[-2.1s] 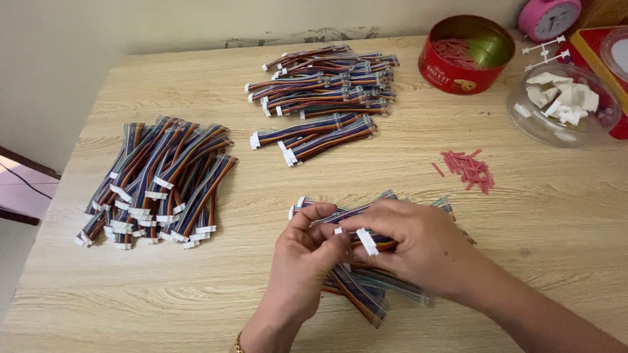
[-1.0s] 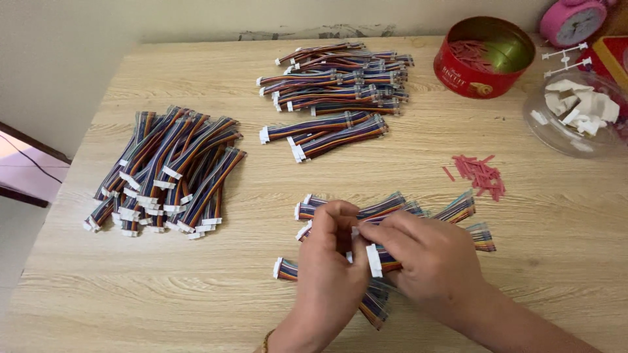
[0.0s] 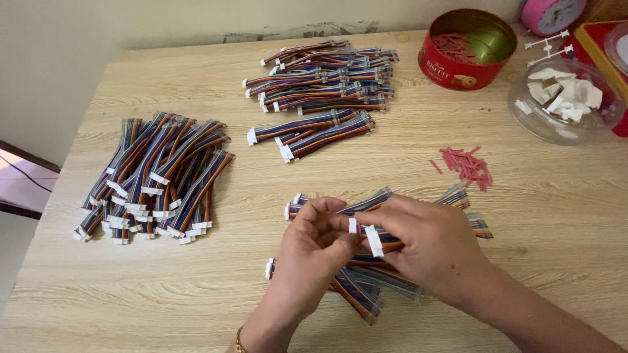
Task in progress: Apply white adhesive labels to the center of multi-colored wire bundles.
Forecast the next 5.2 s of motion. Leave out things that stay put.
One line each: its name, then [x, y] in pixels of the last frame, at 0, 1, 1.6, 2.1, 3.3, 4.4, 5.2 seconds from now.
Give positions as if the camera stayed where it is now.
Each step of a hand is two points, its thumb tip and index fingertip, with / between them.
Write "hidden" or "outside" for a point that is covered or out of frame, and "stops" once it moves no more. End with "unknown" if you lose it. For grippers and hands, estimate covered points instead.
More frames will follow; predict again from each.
wide multicolored ribbon cable with white connector: [392, 239] [386, 247] [396, 242] [398, 242] [424, 243] [475, 169] [454, 152]
multicolored ribbon cable: [427, 206] [431, 212] [429, 206] [424, 205] [397, 212] [354, 217] [354, 217]
multicolored ribbon cable: [299, 126] [299, 126] [299, 126] [299, 126] [299, 126] [303, 127] [312, 187]
left hand: [353, 236]/[344, 208] [358, 231]/[346, 209] [356, 232]/[350, 208] [353, 236]/[348, 212] [356, 251]/[360, 238] [278, 148]/[264, 135] [260, 212]/[257, 195]
right hand: [373, 248]/[357, 217] [374, 250]/[358, 218] [382, 250]/[362, 218] [373, 254]/[359, 223] [372, 256]/[393, 253] [453, 173]/[462, 175] [431, 156]/[438, 160]

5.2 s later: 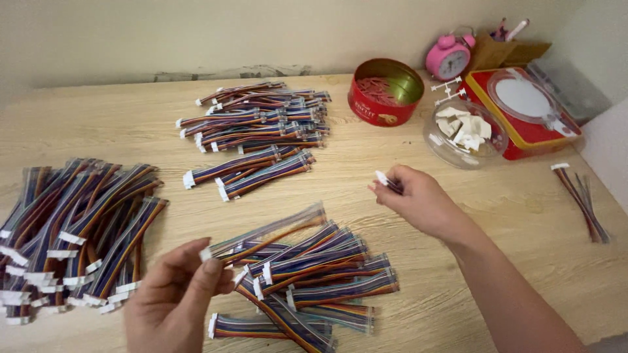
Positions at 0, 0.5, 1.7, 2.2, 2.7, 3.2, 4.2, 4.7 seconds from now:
wide multicolored ribbon cable with white connector: [395, 186] [392, 260] [338, 280] [343, 270] [331, 287] [333, 294] [332, 295] [340, 280]
multicolored ribbon cable: [267, 231] [313, 229] [359, 252] [351, 251] [380, 240] [369, 245] [374, 241] [363, 240]
left hand: [212, 264]/[208, 245] [273, 258]/[273, 241] [307, 273]/[301, 249] [302, 271]/[294, 247] [303, 272]/[294, 242] [301, 275]/[286, 249] [307, 272]/[286, 243] [307, 270]/[290, 246]
right hand: [376, 191]/[383, 194] [360, 270]/[339, 244] [324, 295]/[307, 261] [322, 292]/[307, 260] [325, 297]/[308, 262] [324, 288]/[307, 265] [321, 294]/[309, 264] [325, 294]/[303, 258]

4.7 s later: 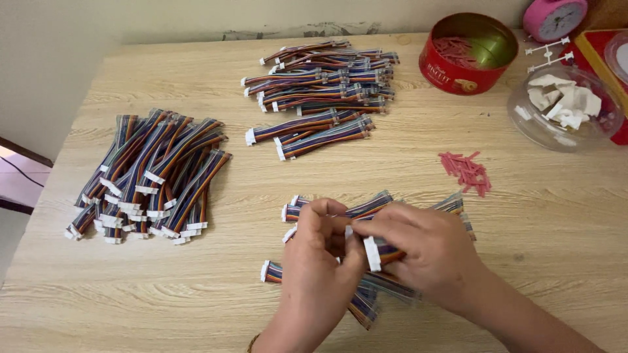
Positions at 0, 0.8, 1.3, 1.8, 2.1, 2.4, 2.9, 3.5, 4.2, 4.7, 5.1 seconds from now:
wide multicolored ribbon cable with white connector: [391, 251] [391, 225] [429, 234] [450, 187] [489, 157] [478, 157] [465, 160] [501, 178] [418, 216] [381, 237] [412, 235]
multicolored ribbon cable: [422, 213] [393, 210] [399, 204] [360, 214] [360, 214] [360, 214] [360, 214] [360, 214] hidden hidden hidden
multicolored ribbon cable: [294, 126] [294, 126] [294, 126] [294, 126] [294, 126] [299, 121] [284, 134] [278, 146] [370, 192] [428, 205] [388, 208]
small red plastic strip: hidden [345, 220] [357, 233] hidden hidden hidden hidden hidden hidden hidden hidden
small red plastic strip: hidden hidden hidden hidden hidden hidden hidden [457, 154] [372, 211] [367, 216] [364, 221]
left hand: [357, 236]/[341, 211] [337, 221]/[344, 210] [351, 240]/[355, 225] [291, 211]/[285, 189] [255, 138]/[247, 134] [268, 139]/[256, 126] [249, 138]/[244, 125] [231, 147]/[228, 146] [310, 204]/[314, 194] [353, 227]/[345, 204] [349, 220]/[340, 199]
right hand: [374, 262]/[355, 224] [364, 256]/[369, 201] [368, 242]/[392, 239] [424, 209]/[435, 185] [473, 163]/[480, 165] [459, 161]/[467, 168] [453, 168]/[462, 174] [465, 159]/[457, 147] [383, 234]/[368, 198] [369, 248]/[346, 208] [395, 245]/[371, 205]

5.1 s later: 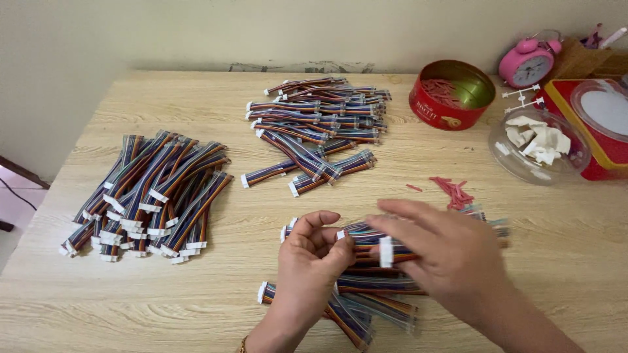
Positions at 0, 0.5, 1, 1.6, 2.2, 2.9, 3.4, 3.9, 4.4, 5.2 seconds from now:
wide multicolored ribbon cable with white connector: [406, 250] [395, 260] [395, 266] [392, 281] [397, 274] [396, 275] [395, 277] [394, 271] [416, 247] [433, 272]
multicolored ribbon cable: [383, 229] [432, 230] [440, 232] [484, 243] [478, 235] [481, 234] [472, 240] [435, 247] [382, 249] [404, 244]
small red plastic strip: [362, 238] [358, 244] [366, 249] hidden hidden hidden hidden hidden [355, 248] [365, 264]
left hand: [348, 239]/[339, 219] [358, 251]/[348, 228] [357, 250]/[351, 227] [365, 262]/[353, 231] [367, 259]/[353, 244] [361, 255]/[340, 234] [362, 255]/[346, 234] [360, 251]/[345, 236] [346, 244]/[348, 232] [359, 268]/[363, 255]
right hand: [391, 260]/[370, 222] [390, 271]/[364, 233] [389, 282]/[369, 240] [391, 300]/[370, 248] [385, 289]/[366, 248] [385, 281]/[365, 245] [379, 278]/[361, 246] [375, 272]/[365, 241] [383, 282]/[383, 233] [380, 276]/[400, 276]

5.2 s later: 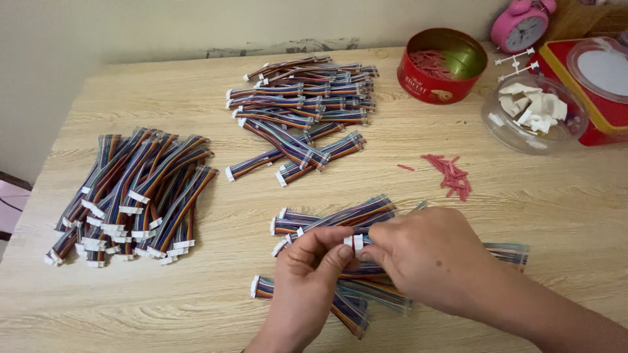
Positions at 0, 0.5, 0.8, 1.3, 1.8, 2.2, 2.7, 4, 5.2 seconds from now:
wide multicolored ribbon cable with white connector: [422, 247] [419, 248] [424, 252] [422, 257] [421, 251] [419, 254] [416, 253] [409, 161] [415, 233]
multicolored ribbon cable: [392, 221] [383, 223] [379, 228] [380, 234] [377, 232] [379, 232] [375, 232] [343, 252] hidden
multicolored ribbon cable: hidden hidden hidden hidden hidden hidden hidden [284, 104] [352, 191]
left hand: [347, 249]/[351, 235] [347, 243]/[352, 233] [346, 250]/[352, 239] [352, 255]/[357, 245] [341, 247]/[348, 237] [344, 251]/[349, 239] [342, 257]/[348, 246] [245, 104]/[240, 101] [317, 232]/[321, 217]
right hand: [368, 256]/[389, 253] [363, 253]/[380, 247] [367, 261]/[381, 259] [363, 267]/[380, 263] [363, 260]/[377, 261] [362, 259]/[380, 259] [360, 266]/[382, 262] [419, 162]/[416, 159] [376, 237]/[370, 215]

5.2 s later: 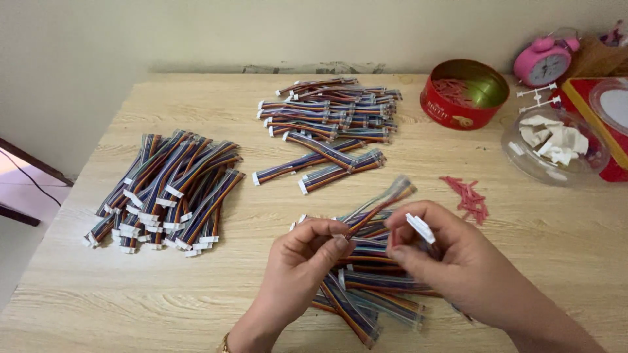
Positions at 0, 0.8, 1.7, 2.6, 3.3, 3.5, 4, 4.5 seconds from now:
wide multicolored ribbon cable with white connector: [435, 252] [387, 263] [394, 273] [385, 286] [378, 285] [381, 285] [389, 284] [399, 265]
multicolored ribbon cable: [376, 208] [430, 227] [418, 251] [409, 256] [409, 259] [409, 259] [411, 261] [376, 249]
small red plastic strip: [391, 240] hidden hidden hidden hidden hidden hidden [355, 252]
left hand: [341, 244]/[345, 229] [353, 255]/[346, 229] [359, 264]/[354, 235] [356, 266]/[351, 245] [353, 260]/[348, 248] [356, 266]/[347, 244] [360, 266]/[353, 248] [350, 254]/[353, 244]
right hand: [397, 252]/[393, 232] [383, 274]/[360, 234] [373, 287]/[363, 255] [369, 288]/[359, 258] [368, 290]/[357, 260] [369, 287]/[360, 256] [373, 293]/[367, 258] [379, 289]/[386, 245]

